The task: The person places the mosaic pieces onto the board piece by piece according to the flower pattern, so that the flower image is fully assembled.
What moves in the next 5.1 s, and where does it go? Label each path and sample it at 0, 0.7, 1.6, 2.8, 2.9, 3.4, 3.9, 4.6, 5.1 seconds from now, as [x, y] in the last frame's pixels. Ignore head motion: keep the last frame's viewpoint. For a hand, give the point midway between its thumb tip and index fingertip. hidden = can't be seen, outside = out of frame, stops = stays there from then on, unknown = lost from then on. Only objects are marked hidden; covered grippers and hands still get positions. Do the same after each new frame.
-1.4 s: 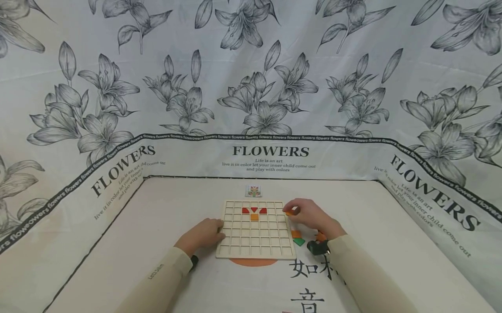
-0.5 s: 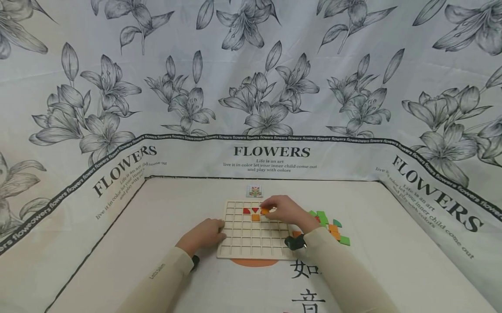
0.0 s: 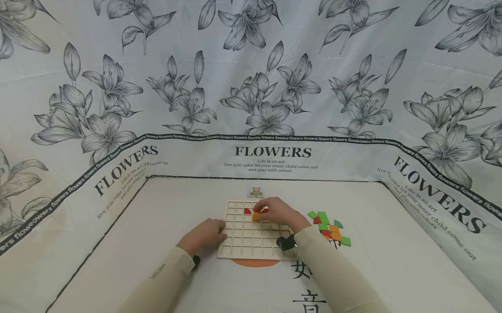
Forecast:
right hand: [262, 214] [254, 216] [253, 219] [257, 215] [260, 215] [280, 213] [295, 214] [303, 222] [304, 231]

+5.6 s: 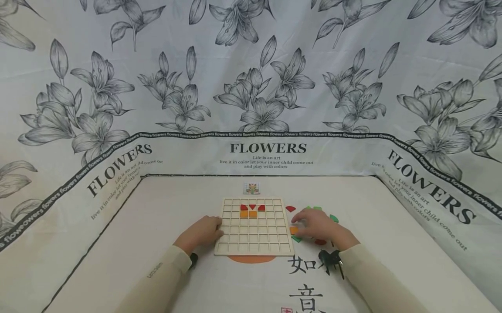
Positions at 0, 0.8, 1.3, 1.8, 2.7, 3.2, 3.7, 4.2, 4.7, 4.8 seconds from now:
orange square tile: [294, 230] [294, 230] [293, 230] [294, 229] [278, 216] [268, 213] [262, 214] stops
right hand: [300, 228] [297, 226] [299, 229] [302, 229] [284, 217] [275, 212] [268, 215] [269, 214] stops

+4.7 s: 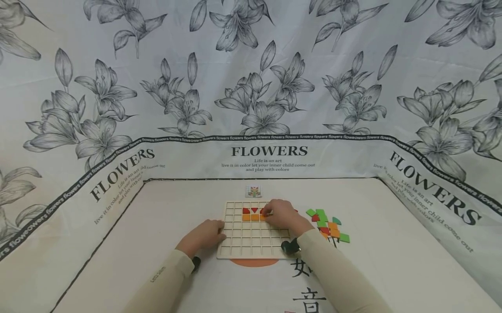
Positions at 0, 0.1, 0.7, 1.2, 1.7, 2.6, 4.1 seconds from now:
orange square tile: hidden hidden hidden [323, 236] [323, 236] [323, 236] [282, 222]
right hand: [272, 217] [274, 216] [297, 211] [317, 216] [325, 231] [325, 237] [288, 222]

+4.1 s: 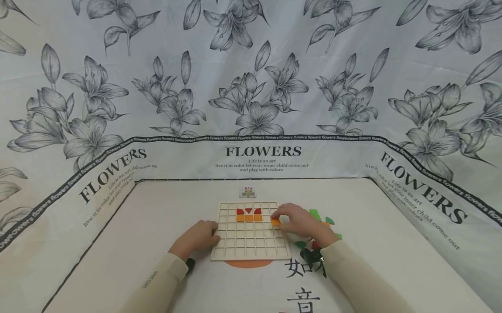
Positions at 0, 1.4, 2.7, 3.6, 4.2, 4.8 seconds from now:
orange square tile: [276, 223] [252, 225] stops
right hand: [282, 222] [259, 226] [262, 223] [307, 212] [329, 213] [335, 220]

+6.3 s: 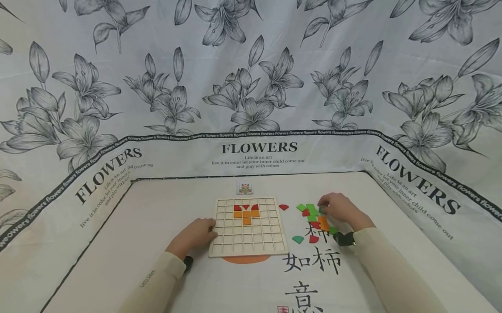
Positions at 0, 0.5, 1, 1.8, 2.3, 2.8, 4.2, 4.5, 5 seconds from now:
teal green quarter-circle tile: [322, 210] [308, 209] [292, 211] [269, 213] [259, 217] [256, 220] stops
right hand: [327, 208] [313, 209] [298, 210] [276, 212] [267, 218] [263, 221] [268, 217] [279, 218] [294, 223]

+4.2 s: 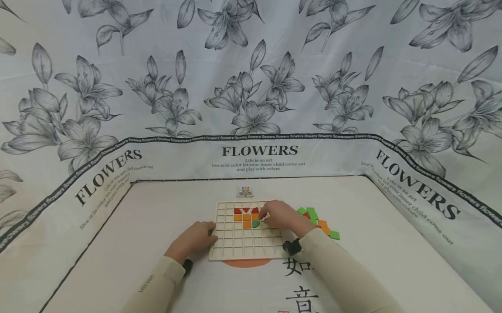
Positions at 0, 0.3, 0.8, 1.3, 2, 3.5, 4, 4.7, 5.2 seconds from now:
teal green quarter-circle tile: [298, 243] [298, 243] [298, 243] [298, 243] [297, 242] [286, 235] [269, 225] [255, 219] [246, 219]
right hand: [269, 221] [280, 221] [295, 227] [304, 237] [304, 244] [294, 233] [276, 223] [261, 215] [255, 218]

